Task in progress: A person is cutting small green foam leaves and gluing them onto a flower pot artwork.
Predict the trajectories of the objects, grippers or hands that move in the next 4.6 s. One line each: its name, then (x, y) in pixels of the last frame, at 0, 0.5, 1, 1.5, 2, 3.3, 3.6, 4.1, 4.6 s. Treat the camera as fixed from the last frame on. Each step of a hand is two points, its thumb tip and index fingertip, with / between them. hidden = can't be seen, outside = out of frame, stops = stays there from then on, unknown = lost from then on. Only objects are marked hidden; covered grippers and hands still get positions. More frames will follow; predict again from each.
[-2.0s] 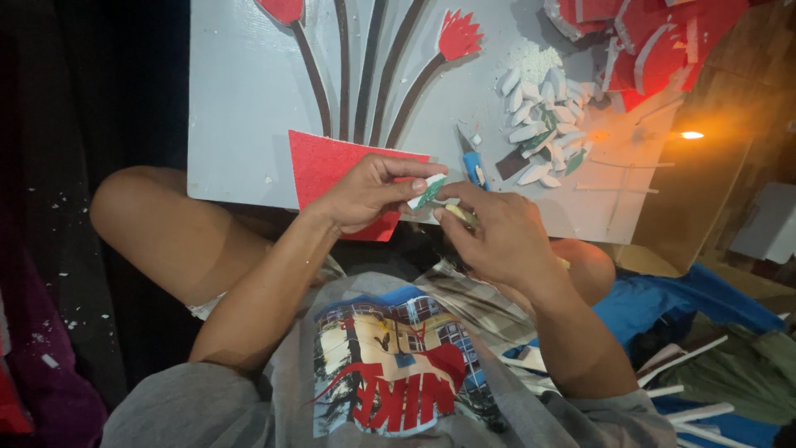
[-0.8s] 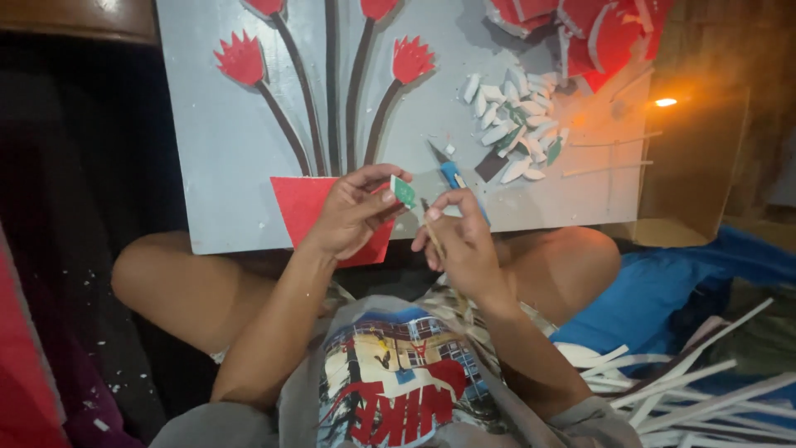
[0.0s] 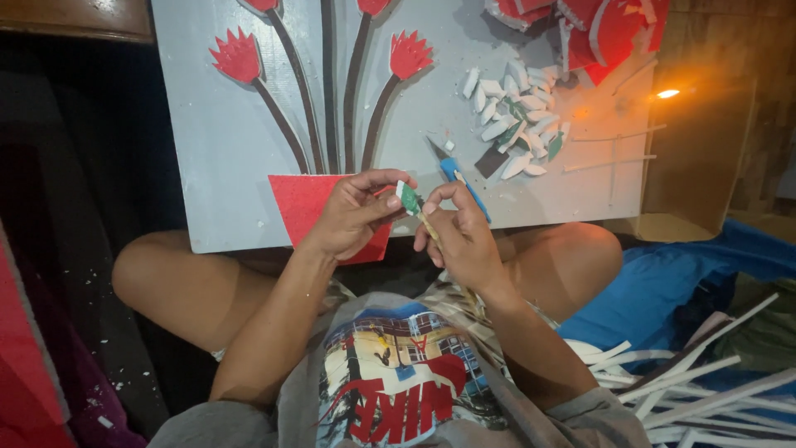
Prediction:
wooden-handled carving tool: (432, 233) (430, 240) (432, 236) (433, 235) (433, 235) (456, 247) (445, 233) (434, 229) (437, 232)
right hand: (433, 208)/(430, 207) (430, 217)/(427, 214) (429, 218)/(429, 216) (422, 220)/(424, 219) (428, 223)/(427, 222) (445, 219)/(445, 209) (443, 224)/(440, 201) (429, 227)/(425, 202) (429, 237)/(427, 210)

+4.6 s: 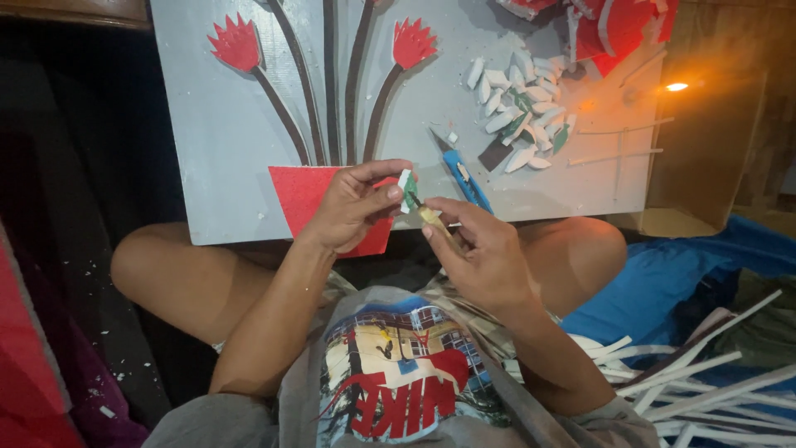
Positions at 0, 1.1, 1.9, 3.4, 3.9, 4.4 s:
green foam leaf: (408, 190) (406, 194) (404, 166) (381, 31) outside outside
wooden-handled carving tool: (440, 227) (444, 231) (438, 195) (501, 144) stops
left hand: (394, 196)/(403, 171) (392, 198)/(401, 173) (393, 165)/(396, 136) (403, 41)/(363, 37) (345, 44)/(325, 25) (172, 80)/(171, 78)
right hand: (432, 231)/(430, 204) (427, 230)/(425, 207) (421, 179)/(432, 158) (443, 119)/(446, 106) outside outside

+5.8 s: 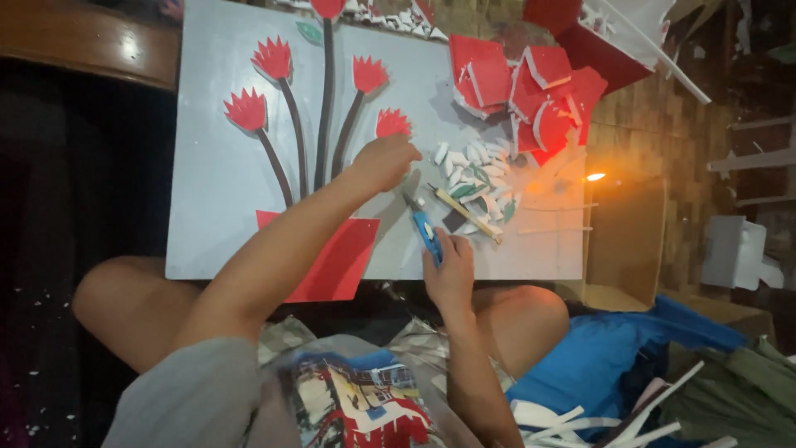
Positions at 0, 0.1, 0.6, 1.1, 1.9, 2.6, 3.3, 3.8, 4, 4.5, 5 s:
green foam leaf: (412, 182) (413, 181) (409, 183) (405, 186) (402, 187) (402, 183) (402, 178) (404, 141) (388, 50) (339, 16) (338, 17)
blue utility knife: (428, 235) (429, 236) (421, 240) (414, 235) (412, 229) (427, 253) (426, 238) stops
left hand: (402, 164)/(415, 161) (403, 167)/(417, 166) (408, 180)/(421, 172) (407, 182)/(420, 173) (407, 180)/(419, 173) (411, 178)/(418, 175) (341, 145)/(344, 139) (227, 141)/(229, 145) (230, 141)/(231, 147) (225, 134)/(230, 147) (226, 135)/(231, 150)
right hand: (425, 252)/(437, 231) (427, 253)/(437, 232) (419, 248)/(426, 220) (412, 245)/(420, 215) (408, 242)/(418, 213) (420, 265)/(431, 235) (424, 219)/(423, 205) (409, 145)/(403, 127) (390, 65)/(385, 43) (347, 24)/(337, 5) (349, 23)/(336, 4)

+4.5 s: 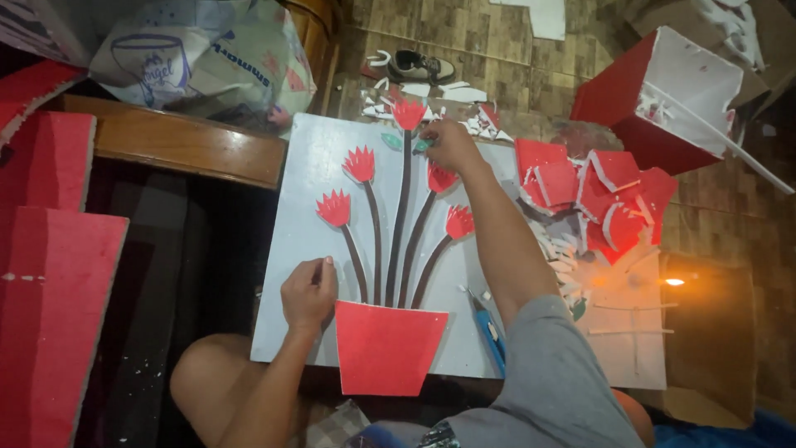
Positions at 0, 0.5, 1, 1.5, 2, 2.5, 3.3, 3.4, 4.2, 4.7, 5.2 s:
green foam leaf: hidden hidden hidden hidden hidden (516, 264) (516, 264) (520, 263) (500, 288) (481, 295) hidden
green foam leaf: hidden hidden hidden hidden hidden hidden hidden (554, 266) (520, 311) (504, 305) (504, 305)
left hand: (326, 258)/(328, 268) (328, 259)/(329, 270) (325, 259)/(328, 271) (312, 269)/(322, 276) outside outside (502, 300)/(503, 288) (510, 287)/(514, 274) (497, 299)/(499, 282) (474, 295)/(489, 276) (497, 311)/(500, 298)
right hand: (430, 153)/(422, 139) (432, 153)/(421, 138) (435, 152)/(423, 134) (496, 308)/(492, 296) (580, 322)/(580, 310) (539, 281)/(535, 263) (544, 283)/(545, 263) (553, 284)/(560, 266) (543, 327)/(542, 330) (527, 353)/(527, 350) (537, 329)/(541, 321)

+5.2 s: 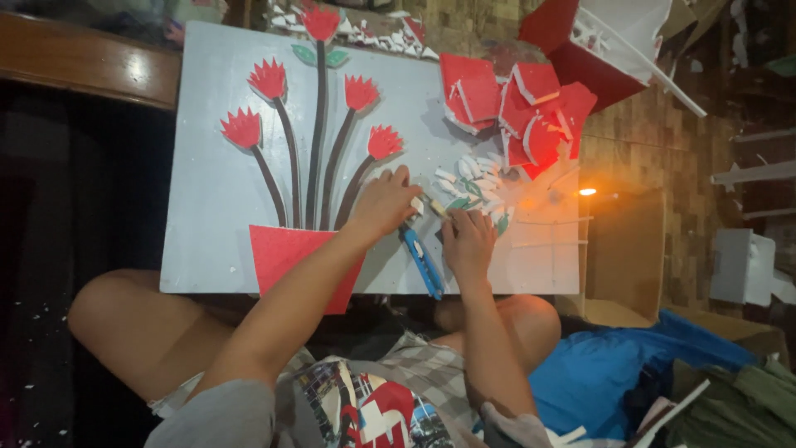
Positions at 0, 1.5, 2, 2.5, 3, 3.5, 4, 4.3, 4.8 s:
wooden-handled carving tool: (445, 214) (412, 248) (394, 254) (386, 253) (384, 255) (383, 256) (382, 261) (393, 251) (383, 246)
left hand: (411, 211)/(414, 198) (378, 201)/(393, 193) (370, 209)/(383, 196) stops
right hand: (445, 223)/(449, 215) (422, 240)/(409, 221) (391, 257)/(400, 229) (384, 257)/(390, 226) (381, 257)/(388, 229) (381, 259)/(387, 232) (380, 266)/(387, 241) (393, 258)/(397, 229) (382, 250)/(388, 223)

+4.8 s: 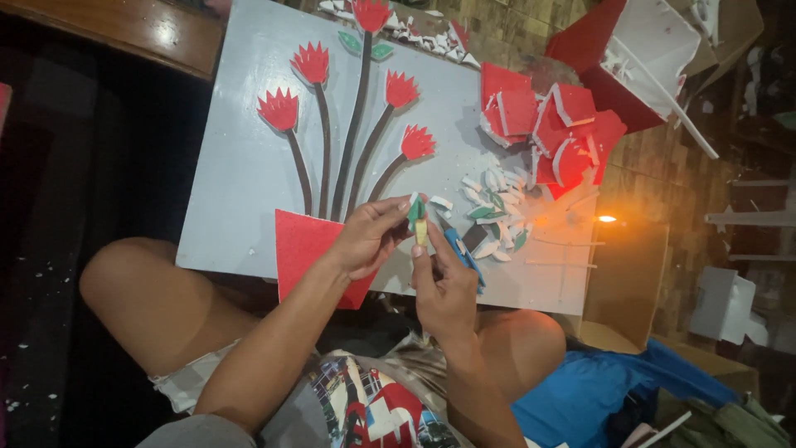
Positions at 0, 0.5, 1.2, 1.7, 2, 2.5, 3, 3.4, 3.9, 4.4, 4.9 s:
wooden-handled carving tool: (422, 245) (422, 245) (416, 256) (425, 248) (423, 249) (418, 254) (416, 259) (430, 261) (429, 253) stops
right hand: (421, 249)/(427, 222) (421, 248)/(429, 221) (413, 262)/(420, 239) (424, 251)/(430, 224) (422, 251)/(428, 226) (416, 258)/(423, 233) (414, 266)/(420, 241) (437, 258)/(433, 236) (434, 254)/(428, 228) stops

